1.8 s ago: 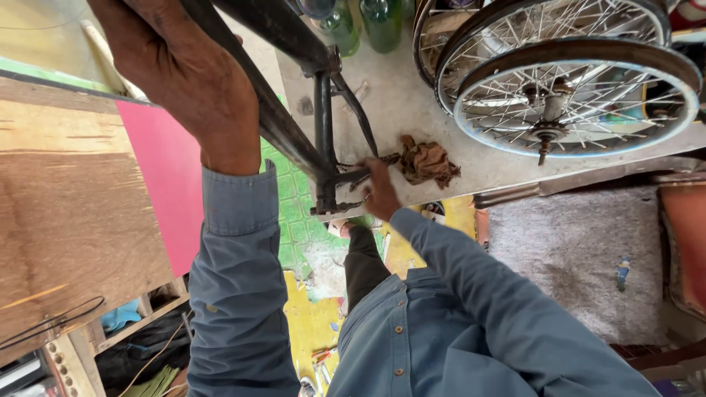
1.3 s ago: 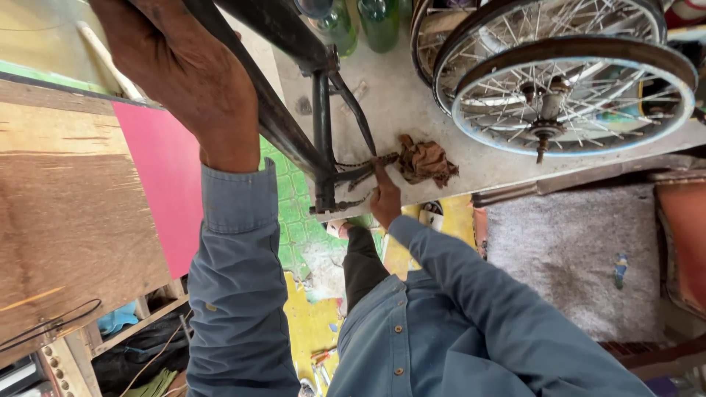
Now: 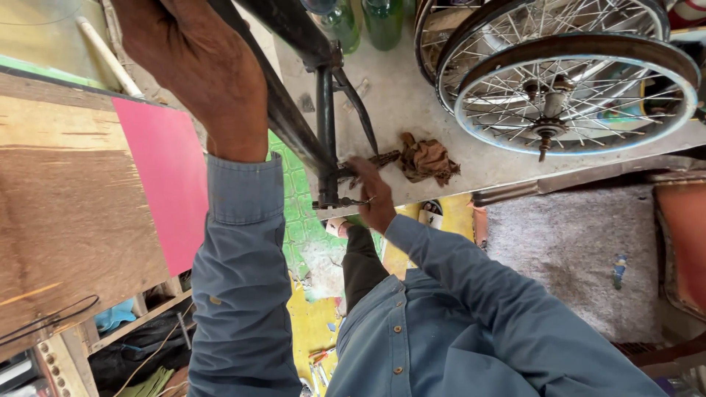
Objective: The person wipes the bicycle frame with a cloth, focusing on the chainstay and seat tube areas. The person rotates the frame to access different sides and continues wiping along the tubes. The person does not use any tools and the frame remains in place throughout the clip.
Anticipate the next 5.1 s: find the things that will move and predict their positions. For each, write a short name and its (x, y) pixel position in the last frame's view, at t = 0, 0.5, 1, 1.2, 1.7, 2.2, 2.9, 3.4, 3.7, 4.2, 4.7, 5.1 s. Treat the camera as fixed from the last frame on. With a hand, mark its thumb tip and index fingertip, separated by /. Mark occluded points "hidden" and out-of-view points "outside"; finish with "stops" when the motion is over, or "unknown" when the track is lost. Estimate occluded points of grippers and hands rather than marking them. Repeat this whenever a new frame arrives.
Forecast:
black bicycle frame: (314, 55) (319, 56) (321, 55) (323, 53) (315, 53) (308, 50) (305, 49) (305, 53) (304, 53) (299, 51) (284, 54) (285, 59)
small pale sanding cloth: (355, 168) (360, 168) (362, 166) (378, 162) (366, 115) (367, 116) (377, 146) (373, 132) (354, 92) (357, 112) (358, 116) (360, 110)
left hand: outside outside/(187, 0) outside outside outside outside outside outside outside outside outside/(211, 25) outside/(215, 22)
right hand: (371, 186)/(354, 168) (372, 191)/(360, 169) (374, 198)/(361, 165) (384, 179)/(372, 149) (375, 129)/(367, 97) (374, 129)/(365, 100) (387, 159)/(370, 129) (379, 139)/(367, 112) (365, 109)/(351, 79) (388, 137)/(361, 120) (384, 130)/(359, 123) (381, 129)/(362, 122)

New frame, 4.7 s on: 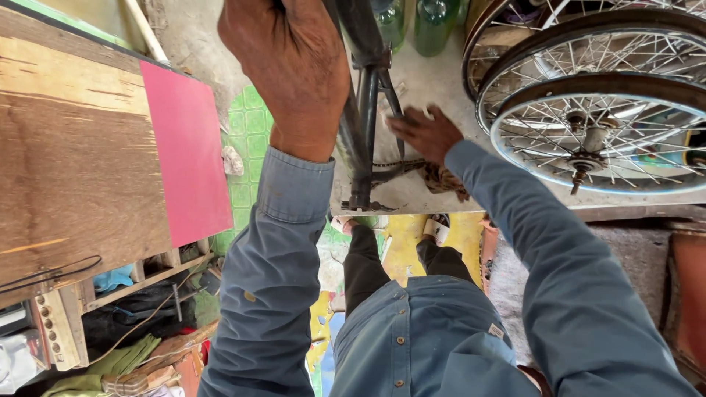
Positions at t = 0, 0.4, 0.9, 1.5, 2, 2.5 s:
black bicycle frame: (366, 57) (363, 62) (353, 111) (351, 123) (355, 123) hidden
small pale sanding cloth: (392, 119) (395, 114) (394, 104) (393, 126) stops
left hand: outside/(294, 16) outside/(299, 14) outside/(309, 29) outside/(307, 28) outside/(319, 24) unknown

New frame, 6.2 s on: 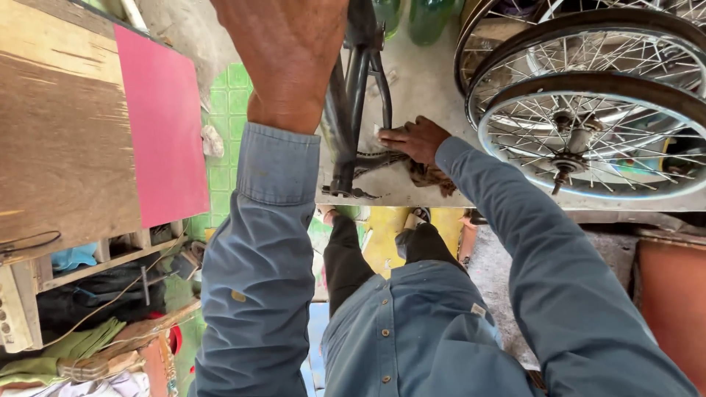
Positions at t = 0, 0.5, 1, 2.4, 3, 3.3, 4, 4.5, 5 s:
black bicycle frame: (360, 61) (367, 53) (378, 40) (350, 72) (236, 53) (236, 38) (342, 13) outside outside
small pale sanding cloth: (379, 133) (381, 140) (394, 120) (390, 106) (379, 125) (375, 131) (371, 181) (369, 177) (340, 153)
right hand: (407, 142)/(382, 139) (403, 153)/(382, 145) (387, 115)/(381, 110) (393, 103)/(393, 90) (382, 106)/(367, 102) (387, 111)/(370, 115) (396, 179)/(383, 161) (389, 185)/(388, 163) (349, 164)/(353, 151)

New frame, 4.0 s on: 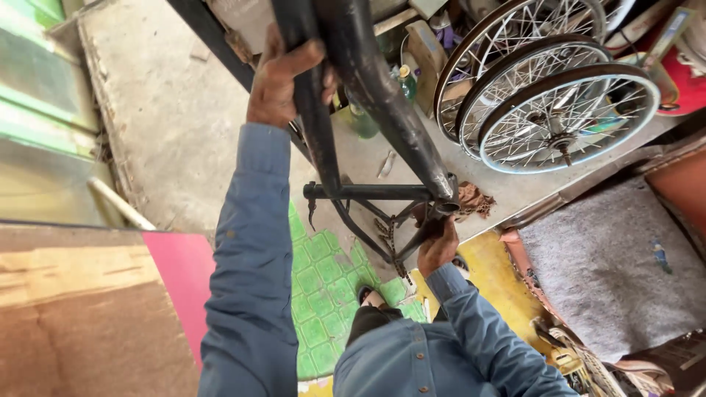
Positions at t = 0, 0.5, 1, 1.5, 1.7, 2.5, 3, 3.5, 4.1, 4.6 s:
black bicycle frame: (386, 116) (404, 96) (362, 69) (341, 58) (341, 62) (342, 106) (346, 110) (348, 107) (330, 80) (319, 60)
small pale sanding cloth: (435, 228) (432, 226) (400, 219) (387, 212) (384, 214) (389, 219) (405, 218) (454, 219) (378, 152) (361, 104)
left hand: (321, 51)/(315, 23) (353, 41)/(354, 17) outside outside outside outside outside outside outside outside
right hand: (454, 215)/(434, 209) (453, 221)/(440, 208) (413, 223)/(408, 214) (398, 210)/(393, 212) (397, 210)/(389, 214) (404, 213)/(394, 210) (424, 205)/(411, 204) (469, 213)/(461, 208) (371, 179)/(379, 153) (358, 136)/(362, 108)

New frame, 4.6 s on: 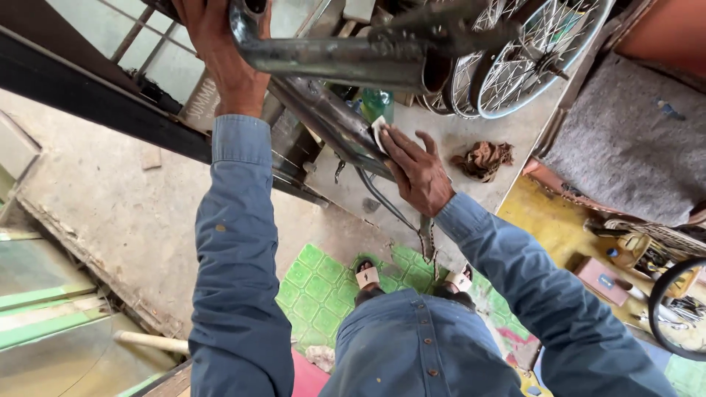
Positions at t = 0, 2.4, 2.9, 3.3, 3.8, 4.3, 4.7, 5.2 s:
black bicycle frame: (325, 116) (302, 104) (289, 101) stops
small pale sanding cloth: (381, 132) (313, 100) (314, 102) (309, 108) (322, 122) (324, 109) (321, 108) (316, 108)
left hand: outside (288, 35)/(268, 23) (284, 22)/(267, 14) unknown
right hand: (392, 163)/(384, 135) (320, 129)/(305, 105) (321, 131)/(306, 112) (326, 134)/(307, 116) (328, 129)/(310, 114) (323, 126)/(310, 111) (329, 125)/(310, 110) (332, 129)/(315, 115)

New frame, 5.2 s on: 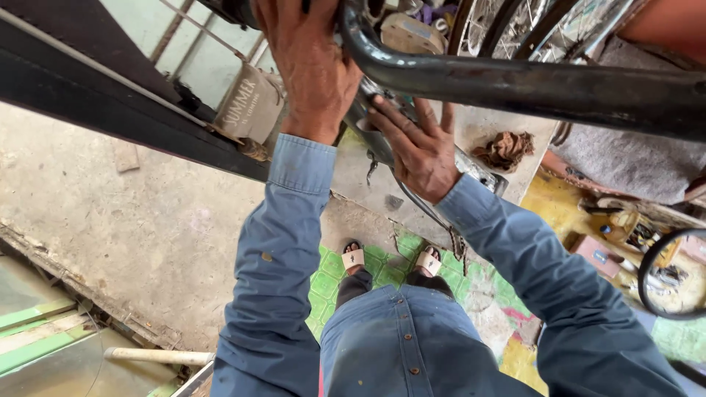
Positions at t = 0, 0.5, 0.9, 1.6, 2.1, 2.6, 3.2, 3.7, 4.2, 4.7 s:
black bicycle frame: (364, 105) (360, 107) (360, 107) (385, 106) (385, 110) (386, 108) (386, 108) (382, 107) (374, 107) (380, 107)
small pale sanding cloth: (377, 110) (368, 105) (362, 100) (410, 111) (407, 104) (399, 103) (416, 107) (406, 116) (391, 114) (403, 119)
right hand: (394, 133)/(376, 119) (384, 129)/(368, 113) (381, 126)/(366, 108) (418, 111)/(406, 94) (409, 103)/(396, 93) (399, 101)/(388, 93) (417, 115)/(403, 96) (411, 139)/(404, 112) (406, 141)/(396, 118) (410, 137)/(403, 112)

